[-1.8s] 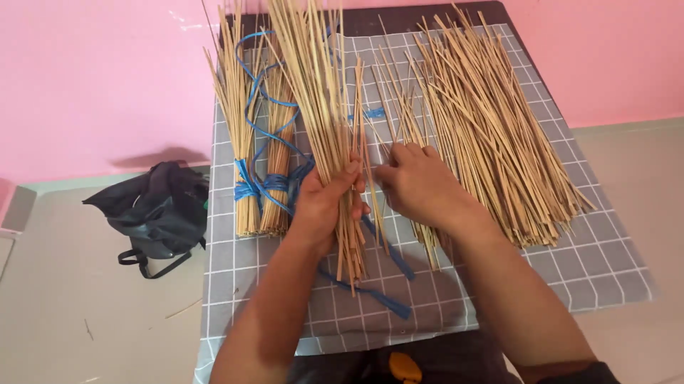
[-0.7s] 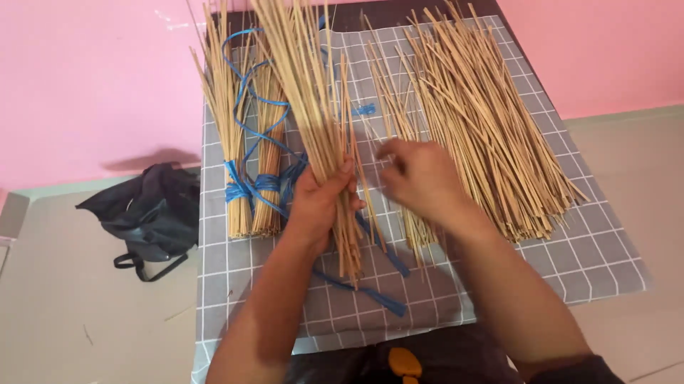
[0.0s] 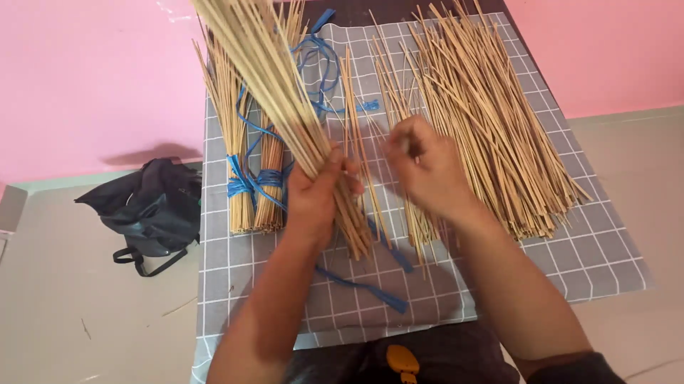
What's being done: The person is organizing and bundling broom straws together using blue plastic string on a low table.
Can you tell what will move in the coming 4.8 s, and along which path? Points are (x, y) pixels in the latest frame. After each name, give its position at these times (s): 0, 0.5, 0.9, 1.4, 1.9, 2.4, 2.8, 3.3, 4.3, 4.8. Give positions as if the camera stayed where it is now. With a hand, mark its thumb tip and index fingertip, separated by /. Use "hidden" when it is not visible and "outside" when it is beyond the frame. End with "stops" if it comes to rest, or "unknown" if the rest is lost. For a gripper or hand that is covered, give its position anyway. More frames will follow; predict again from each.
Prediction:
untied bundle of broom straws: (294, 117) (311, 122) (313, 124) (352, 126) (334, 126) (335, 128) (329, 126) (343, 125) (337, 131) (342, 129)
left hand: (335, 154)/(336, 149) (343, 160)/(347, 150) (344, 162)/(348, 155) (374, 173)/(375, 174) (364, 170)/(367, 164) (365, 170)/(366, 166) (359, 170)/(361, 166) (367, 179)/(370, 173) (364, 169)/(368, 169) (364, 172)/(369, 176)
right hand: (395, 144)/(394, 146) (418, 148)/(430, 150) (422, 136)/(420, 138) (380, 149)/(377, 146) (432, 145)/(435, 141) (419, 150)/(428, 149) (417, 151)/(435, 151) (385, 155)/(380, 151) unknown

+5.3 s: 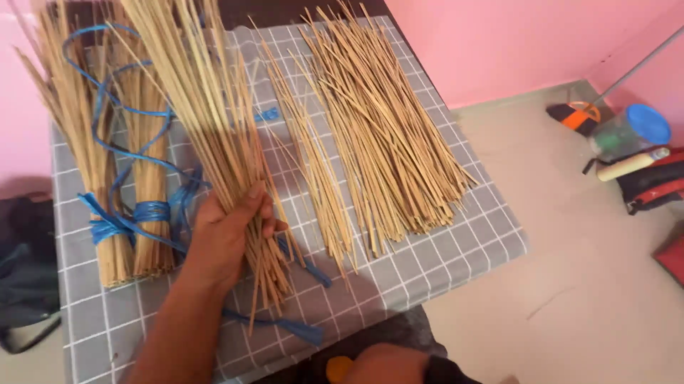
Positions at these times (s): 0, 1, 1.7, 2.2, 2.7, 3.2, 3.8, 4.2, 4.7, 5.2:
untied bundle of broom straws: (219, 144) (205, 149) (209, 146) (202, 122) (230, 128) (199, 137) (204, 140) (212, 137) (190, 131) (186, 137)
left hand: (254, 189)/(262, 197) (244, 188)/(249, 186) (250, 189)/(257, 185) (250, 187)/(253, 175) (271, 199)/(266, 194) (245, 177)/(250, 173) (249, 178)/(256, 177) (249, 184)/(258, 173) (249, 178)/(259, 179) (244, 176)/(252, 177)

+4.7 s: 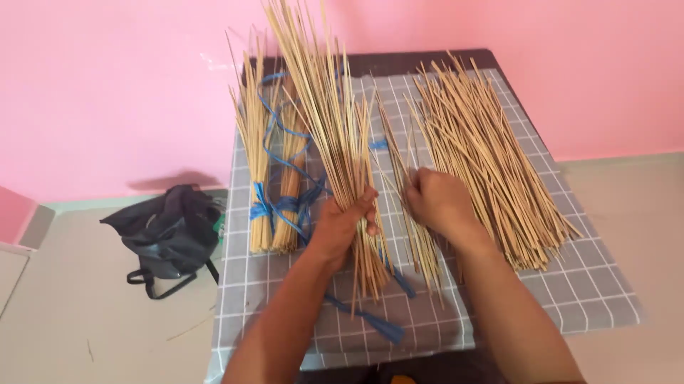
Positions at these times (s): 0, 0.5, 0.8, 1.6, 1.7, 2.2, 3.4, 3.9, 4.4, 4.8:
untied bundle of broom straws: (337, 155) (334, 158) (341, 158) (419, 134) (440, 126) (412, 141) (417, 139) (354, 141) (422, 149) (308, 150)
left hand: (370, 194)/(375, 196) (367, 191)/(370, 193) (371, 196)/(379, 198) (420, 244)/(419, 232) (423, 237)/(425, 218) (409, 221)/(406, 212) (395, 216)/(383, 216) (383, 212)/(381, 205) (408, 241)/(402, 237) (355, 184)/(347, 200)
right hand: (410, 190)/(421, 194) (409, 178)/(409, 177) (394, 184)/(392, 179) (369, 190)/(365, 159) (382, 175)/(378, 148) (368, 188)/(373, 189) (361, 197)/(363, 184) (359, 201)/(358, 173) (384, 178)/(378, 158) (355, 207)/(347, 190)

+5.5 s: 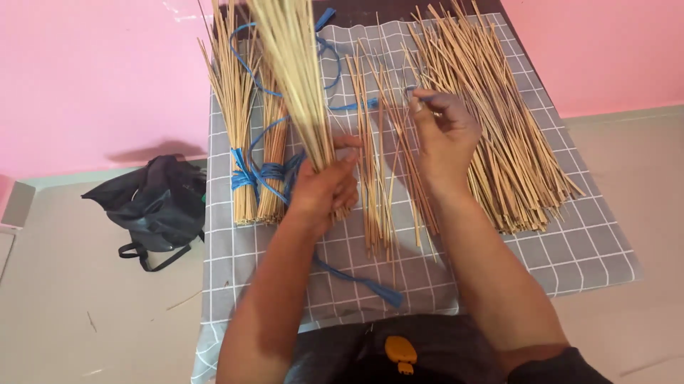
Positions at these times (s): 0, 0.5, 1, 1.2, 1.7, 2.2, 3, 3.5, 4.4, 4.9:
untied bundle of broom straws: (307, 105) (366, 108) (373, 107) (344, 101) (341, 105) (343, 107) (325, 112) (327, 113) (332, 115) (347, 121)
long blue plastic string: (342, 107) (336, 109) (342, 106) (380, 100) stops
small bunch of loose straws: (406, 155) (406, 155) (406, 155) (406, 155) (406, 155) (406, 155) (406, 155) (410, 150) (428, 137) (376, 131)
left hand: (352, 155)/(356, 152) (383, 172)/(384, 163) (380, 176)/(377, 157) (352, 156)/(336, 134) (370, 159)/(374, 153) (371, 161)/(373, 162) (370, 159)/(373, 160) (361, 154)/(370, 167) (367, 166)/(372, 166) (381, 162)/(382, 167)
right hand: (413, 104)/(415, 96) (401, 118)/(394, 95) (394, 118)/(374, 93) (403, 119)/(399, 104) (403, 162)/(412, 168) (422, 131)/(424, 139) (420, 136)/(426, 136) (407, 153)/(420, 107) (427, 110)/(432, 75) (371, 137)/(384, 102)

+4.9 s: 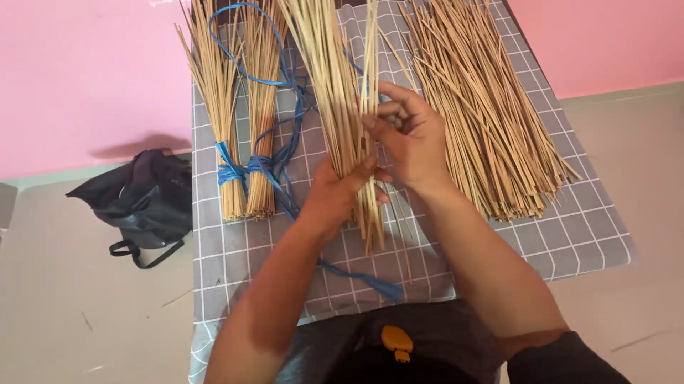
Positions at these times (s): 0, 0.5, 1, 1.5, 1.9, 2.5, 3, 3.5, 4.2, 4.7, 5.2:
untied bundle of broom straws: (338, 107) (341, 105) (344, 104) (341, 105) (343, 105) (330, 104) (315, 102) (315, 103) (317, 109) (321, 104) (282, 101)
long blue plastic string: (357, 68) (357, 68) (357, 68) (357, 68) (357, 68) (357, 68) (357, 68) (389, 76) (382, 62) (345, 82) (348, 40)
small bunch of loose straws: (369, 117) (382, 116) (384, 116) (381, 116) (379, 116) hidden hidden hidden hidden hidden hidden
single broom straw: hidden hidden hidden hidden hidden (382, 175) (381, 169) (405, 135) (459, 85) (407, 122) (456, 101)
left hand: (375, 150)/(376, 156) (375, 160)/(379, 154) (378, 159)/(380, 153) (373, 155)/(376, 150) (379, 158)/(381, 153) (366, 152)/(368, 146) (354, 146)/(354, 137) (352, 146)/(354, 143) (353, 148)/(353, 140) (357, 145)/(357, 143) (330, 132)/(321, 117)
right hand: (364, 124)/(377, 87) (376, 115)/(386, 94) (377, 116)/(385, 106) (378, 120)/(382, 110) (376, 119)/(381, 112) (393, 100)/(396, 108) (380, 171)/(395, 173) (398, 136)/(402, 124) (457, 93)/(454, 82) (412, 123)/(392, 115) (462, 89)/(440, 74)

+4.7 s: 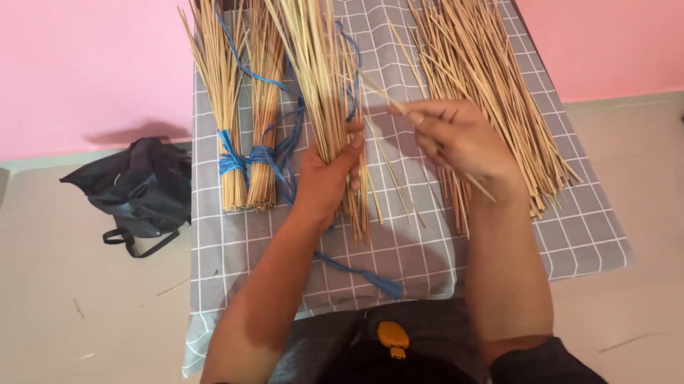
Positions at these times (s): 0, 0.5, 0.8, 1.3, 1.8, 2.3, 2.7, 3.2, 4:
untied bundle of broom straws: (324, 96) (284, 92) (312, 97) (338, 97) (344, 100) (349, 104) (303, 96) (309, 95) (348, 96)
long blue plastic string: (354, 69) (357, 26) (390, 55) stops
single broom straw: (411, 115) (463, 96) (412, 115) (392, 100) hidden hidden hidden hidden hidden
left hand: (360, 139)/(360, 137) (332, 125)/(323, 109) (347, 133)/(350, 128) (370, 139)/(375, 145) (375, 153)/(375, 148) (379, 156)/(379, 156) (346, 137)/(352, 130) (352, 138)/(353, 135) (379, 156)/(376, 155)
right hand: (416, 118)/(395, 108) (468, 83)/(445, 67) (419, 112)/(397, 101) (394, 99)/(386, 98) (398, 98)/(376, 101) (398, 95)/(378, 93) (372, 148)/(385, 147) (384, 157)/(389, 136) (371, 133)/(373, 111)

